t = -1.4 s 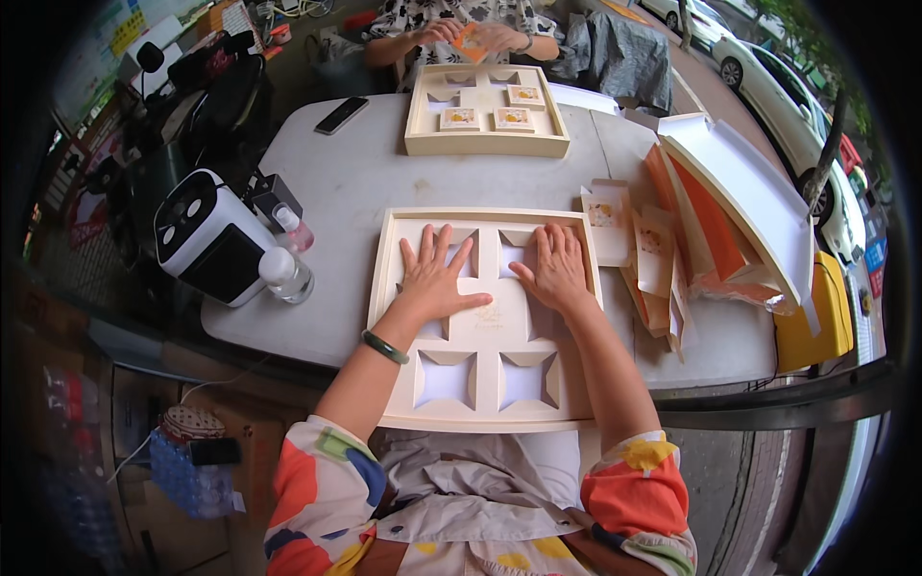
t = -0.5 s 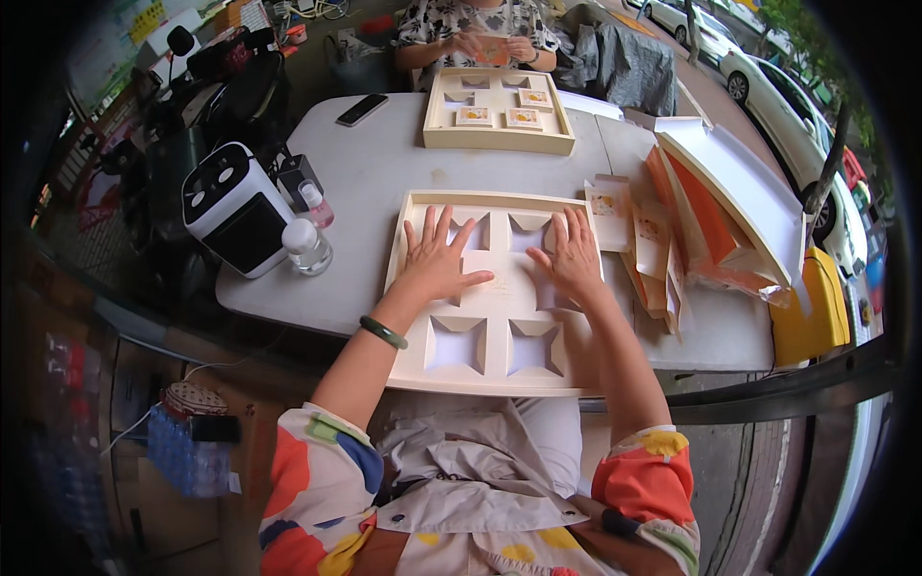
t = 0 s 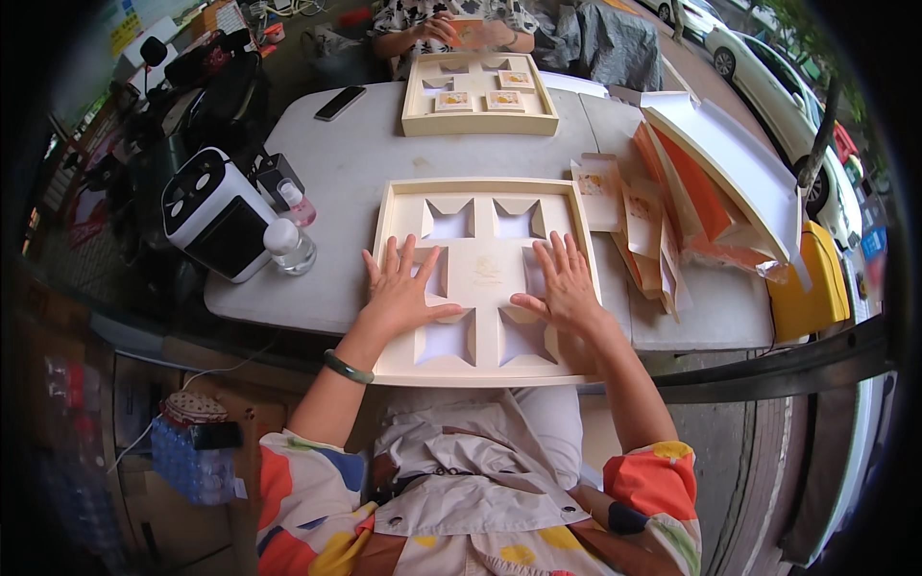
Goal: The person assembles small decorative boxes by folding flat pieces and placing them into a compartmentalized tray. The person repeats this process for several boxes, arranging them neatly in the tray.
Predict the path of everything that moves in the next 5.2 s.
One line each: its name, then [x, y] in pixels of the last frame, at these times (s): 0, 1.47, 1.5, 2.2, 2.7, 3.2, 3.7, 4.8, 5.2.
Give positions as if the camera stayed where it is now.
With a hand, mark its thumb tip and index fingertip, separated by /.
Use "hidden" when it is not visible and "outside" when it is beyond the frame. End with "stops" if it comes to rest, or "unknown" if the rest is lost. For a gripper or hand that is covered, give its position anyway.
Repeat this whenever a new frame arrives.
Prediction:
cream six-compartment tray: [484, 275] [480, 255] stops
left hand: [460, 313]/[434, 247] [418, 369]/[410, 354] [418, 368]/[410, 354] [423, 365]/[411, 340] stops
right hand: [510, 301]/[540, 243] [512, 271]/[538, 224] [512, 268]/[539, 221] [508, 257]/[540, 216] unknown

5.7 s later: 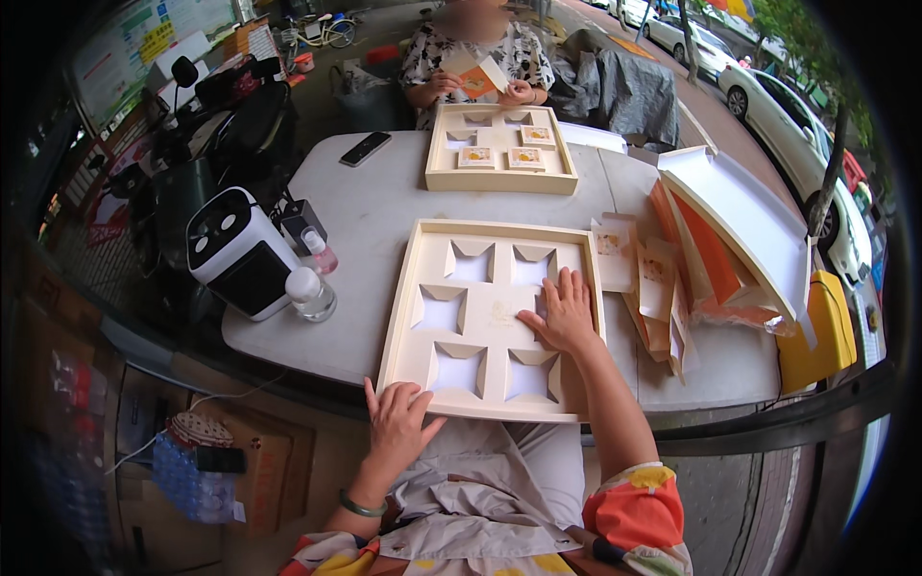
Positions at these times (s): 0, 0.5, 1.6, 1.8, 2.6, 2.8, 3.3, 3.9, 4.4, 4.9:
left hand: [439, 420]/[429, 397] [457, 420]/[450, 401] [453, 422]/[445, 403] [453, 422]/[445, 402] [453, 421]/[445, 402] [453, 421]/[444, 402] [452, 420]/[444, 401] [473, 426]/[470, 409] stops
right hand: [519, 316]/[548, 281] [547, 294]/[565, 263] unknown

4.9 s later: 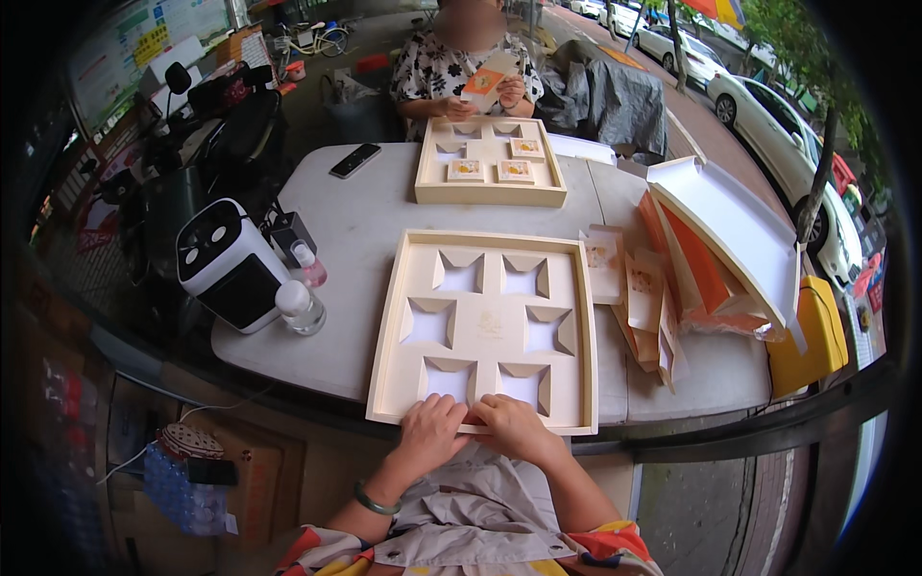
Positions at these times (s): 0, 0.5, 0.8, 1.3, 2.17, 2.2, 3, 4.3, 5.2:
right hand: [473, 433]/[479, 420] [474, 433]/[478, 419] [472, 433]/[475, 420] [471, 432]/[479, 420] [531, 434]/[536, 425] [535, 433]/[541, 425] [563, 432]/[566, 425] [559, 428]/[560, 419] [501, 432]/[507, 423]

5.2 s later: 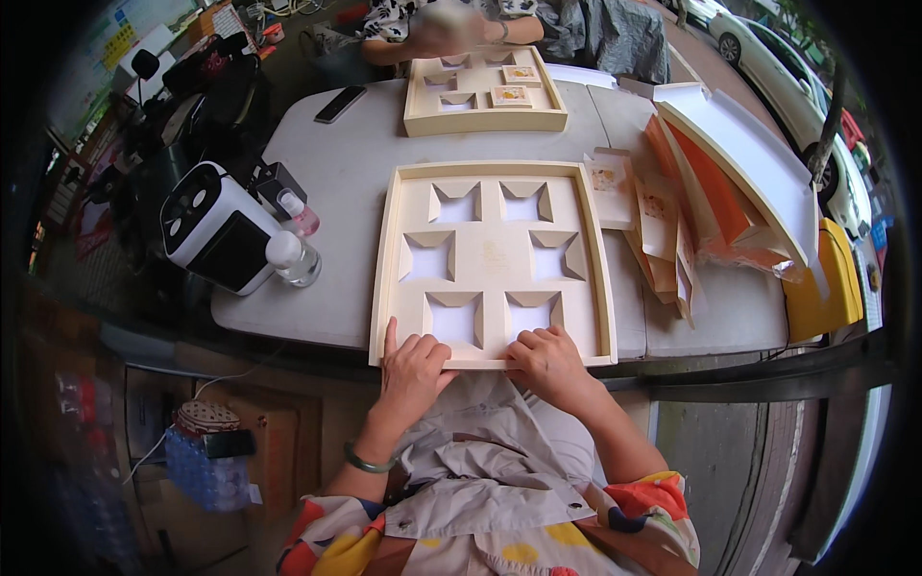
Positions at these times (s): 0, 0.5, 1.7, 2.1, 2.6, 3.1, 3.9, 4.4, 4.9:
left hand: [451, 374]/[444, 361] [423, 371]/[412, 361] [426, 382]/[408, 327] [434, 373]/[405, 331] [444, 266]/[419, 228] [443, 276]/[417, 235] [446, 256]/[420, 226] [448, 245]/[420, 213] [446, 247]/[420, 213]
right hand: [513, 372]/[519, 362] [575, 367]/[580, 358] [571, 377]/[572, 328] [565, 385]/[575, 332] [541, 238]/[557, 215] [541, 243]/[554, 227] [543, 222]/[550, 197] stops

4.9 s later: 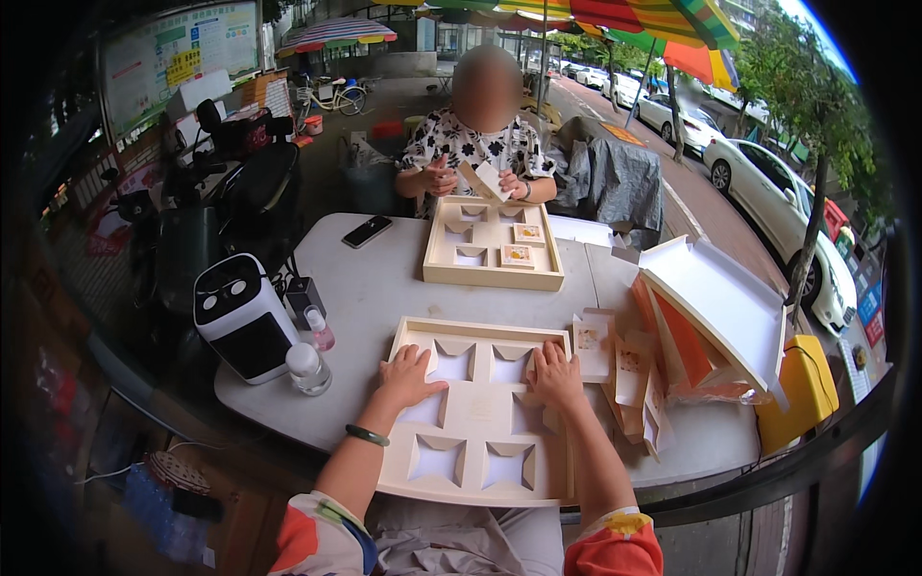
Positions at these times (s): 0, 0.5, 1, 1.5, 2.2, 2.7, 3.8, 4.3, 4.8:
cream six-compartment tray: [478, 408] [480, 410] [480, 408] [479, 409] [476, 410] [472, 409] [467, 397] [451, 386] [452, 384]
left hand: [444, 386]/[425, 352] [444, 381]/[426, 350] [442, 380]/[426, 349] [445, 378]/[429, 347] [493, 381]/[482, 343] [490, 388]/[482, 346] [347, 450]/[362, 426] [338, 429]/[347, 403] [341, 422]/[339, 392]
right hand: [531, 372]/[539, 350] [530, 377]/[541, 351] [534, 375]/[541, 348] [532, 372]/[540, 349] [532, 371]/[539, 353] [526, 371]/[535, 351] [559, 473]/[561, 444] [539, 468]/[545, 434] [540, 447]/[557, 414]

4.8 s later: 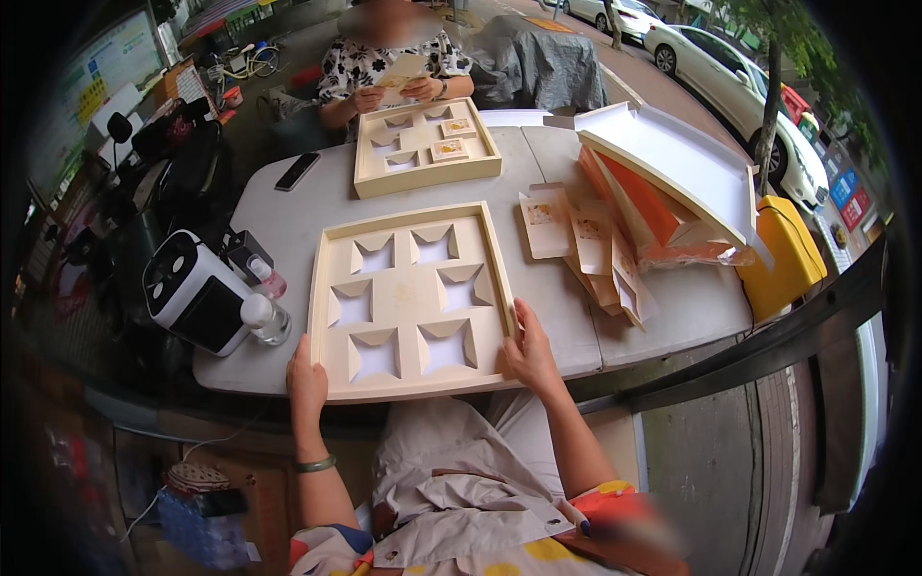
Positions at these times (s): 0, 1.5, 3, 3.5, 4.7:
small orange and cream folding box: [627, 281] [467, 370] [468, 398] [468, 384] [469, 417]
left hand: [312, 367]/[302, 337] [427, 375]/[436, 372] [437, 391]/[446, 385] [445, 389]/[408, 349] [439, 423]/[425, 376]
right hand: [512, 337]/[521, 298] [497, 373]/[493, 376] [494, 380]/[481, 384] [496, 383]/[481, 369] [495, 403]/[502, 352]

